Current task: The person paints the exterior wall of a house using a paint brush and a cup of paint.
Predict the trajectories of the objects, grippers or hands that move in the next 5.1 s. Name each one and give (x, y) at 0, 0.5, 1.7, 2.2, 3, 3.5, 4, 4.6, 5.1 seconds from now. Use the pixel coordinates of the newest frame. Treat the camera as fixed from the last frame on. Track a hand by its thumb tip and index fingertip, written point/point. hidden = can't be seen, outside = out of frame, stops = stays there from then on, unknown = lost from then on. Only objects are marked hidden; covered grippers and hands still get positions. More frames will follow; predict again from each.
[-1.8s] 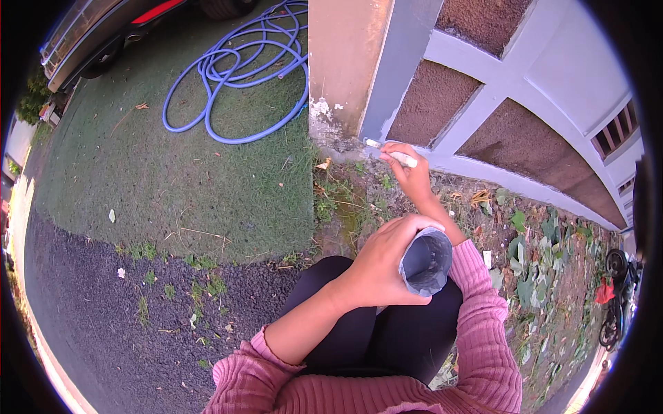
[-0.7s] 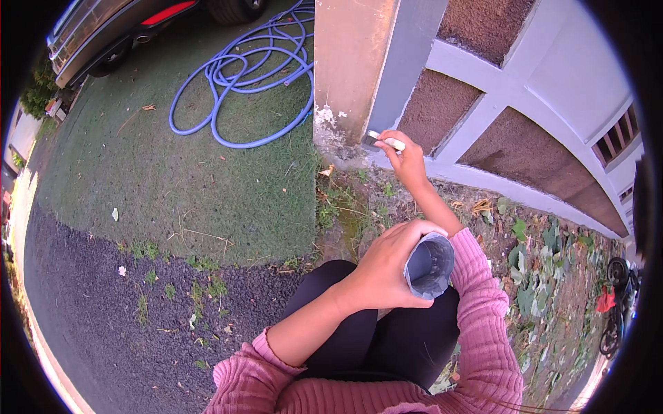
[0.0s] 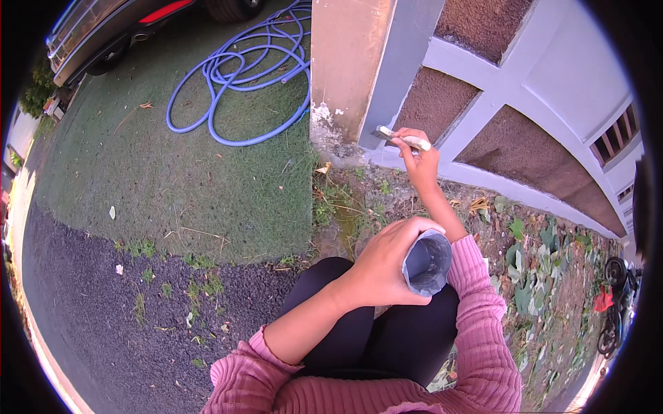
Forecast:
white-handled paint brush: (400, 138) (403, 128) (409, 118) (468, 87) (391, 176) (403, 141) (394, 137) (393, 137) (398, 141)
right hand: (393, 143)/(397, 138) (398, 134)/(401, 129) (404, 122)/(406, 115) (447, 102)/(473, 101) (383, 186)/(388, 179) (401, 140)/(404, 138) (389, 138)/(393, 135) stops

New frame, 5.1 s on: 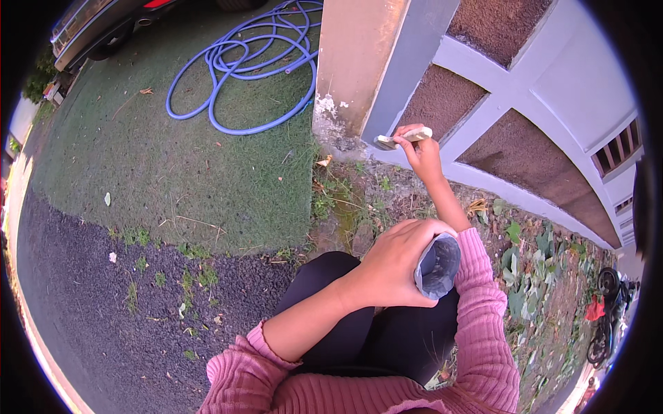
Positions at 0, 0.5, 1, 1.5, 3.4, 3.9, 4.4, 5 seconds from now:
white-handled paint brush: (403, 138) (409, 132) (422, 124) (425, 128) (418, 125) (432, 116) (442, 111) (454, 105)
right hand: (395, 137)/(401, 135) (407, 133)/(411, 130) (419, 131)/(424, 125) (425, 129)/(433, 124) (416, 129)/(419, 125) (428, 120)/(436, 116) (439, 117)/(449, 112) (449, 117)/(463, 113)

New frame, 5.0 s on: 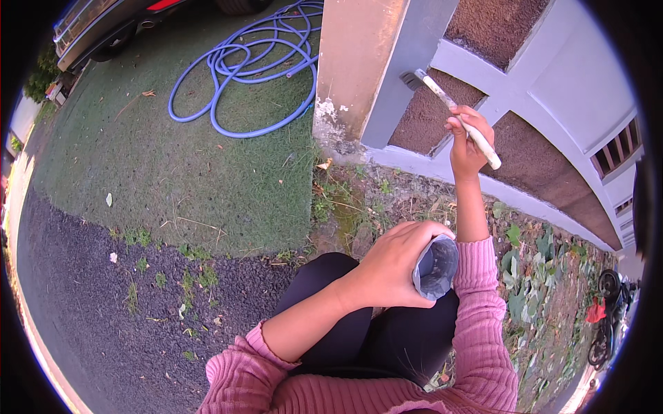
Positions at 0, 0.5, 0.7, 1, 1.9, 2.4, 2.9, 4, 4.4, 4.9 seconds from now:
white-handled paint brush: (452, 108) (486, 106) (464, 105) (426, 128) (439, 75) (478, 11) hidden hidden hidden hidden
plastic cup of gray paint: (434, 267) (434, 268) (434, 271) (435, 274) (440, 271) (441, 266) (440, 263) (443, 268) (455, 268) (459, 271)
left hand: (431, 297)/(450, 236) (430, 299)/(450, 236) (432, 302)/(451, 239) (431, 305)/(452, 242) (436, 302)/(457, 241) (437, 296)/(457, 238) (438, 291)/(453, 241) (438, 297)/(458, 244) (452, 296)/(470, 244) (455, 297)/(473, 246)
right hand: (448, 119)/(461, 115) (473, 124)/(498, 127) (443, 126)/(465, 127) (411, 158)/(424, 155) (441, 70)/(446, 67) (482, 5)/(486, 0) unknown

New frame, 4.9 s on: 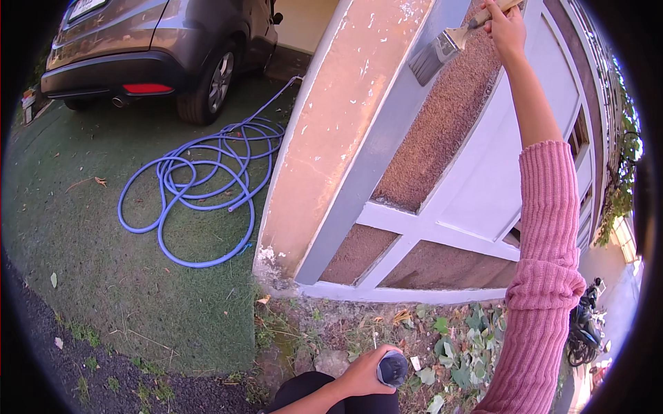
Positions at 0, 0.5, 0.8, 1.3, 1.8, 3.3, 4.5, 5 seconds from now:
white-handled paint brush: (467, 29) (507, 1) (452, 50) (435, 100) (484, 56) (471, 28) (469, 36) (474, 31)
right hand: outside outside (438, 59)/(451, 51) (420, 119)/(434, 112) (504, 37)/(502, 37) (502, 2)/(504, 6) (514, 12)/(511, 17) (509, 14)/(512, 17)

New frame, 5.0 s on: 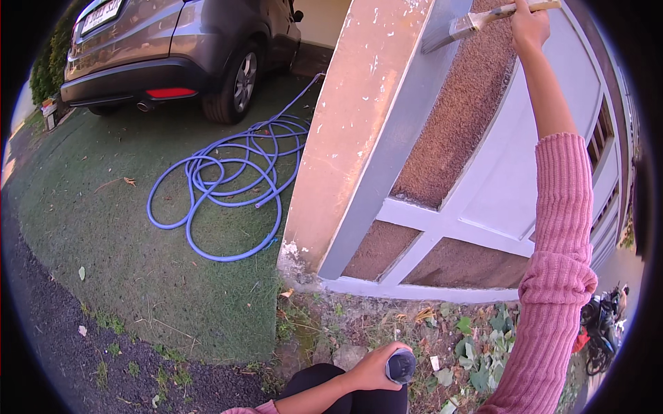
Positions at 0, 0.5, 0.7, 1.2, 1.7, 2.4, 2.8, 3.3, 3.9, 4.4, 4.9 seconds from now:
white-handled paint brush: (487, 18) (534, 11) outside (542, 1) outside hidden hidden hidden outside hidden hidden
plastic cup of gray paint: (400, 366) (394, 362) (419, 356) (620, 161) hidden hidden hidden hidden hidden hidden hidden
left hand: (399, 384)/(410, 349) (399, 381)/(404, 346) (442, 375)/(437, 341) unknown
right hand: outside (564, 18)/(561, 19) unknown

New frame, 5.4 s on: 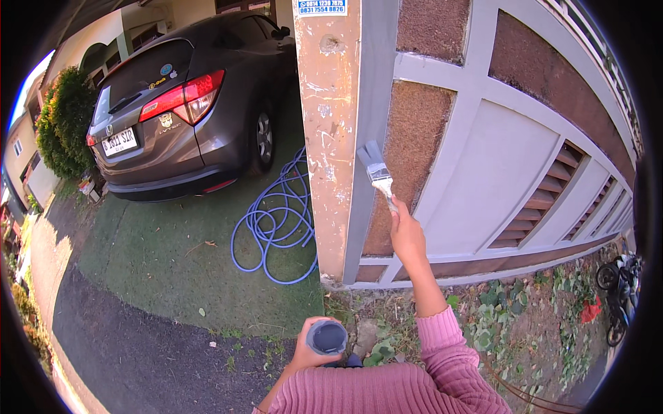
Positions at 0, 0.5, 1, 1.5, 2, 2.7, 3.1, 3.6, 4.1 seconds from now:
white-handled paint brush: (385, 188) (400, 154) (424, 73) (380, 222) (400, 167) (369, 252) (376, 218) (382, 189) (366, 239)
plastic cup of gray paint: (326, 337) (330, 336) (329, 336) (325, 342) (325, 346) stops
left hand: (344, 354)/(327, 320) (347, 351)/(330, 317) (346, 352)/(330, 318) (342, 358)/(326, 325) (341, 362)/(326, 329) (339, 369)/(323, 339) (338, 367)/(323, 337) stops
right hand: (396, 212)/(397, 197) (414, 167)/(412, 156) (427, 98)/(428, 79) (386, 242)/(389, 228) (405, 196)/(408, 180) (373, 266)/(376, 255) (382, 235)/(385, 225) (384, 220)/(390, 204) (369, 262)/(373, 248)

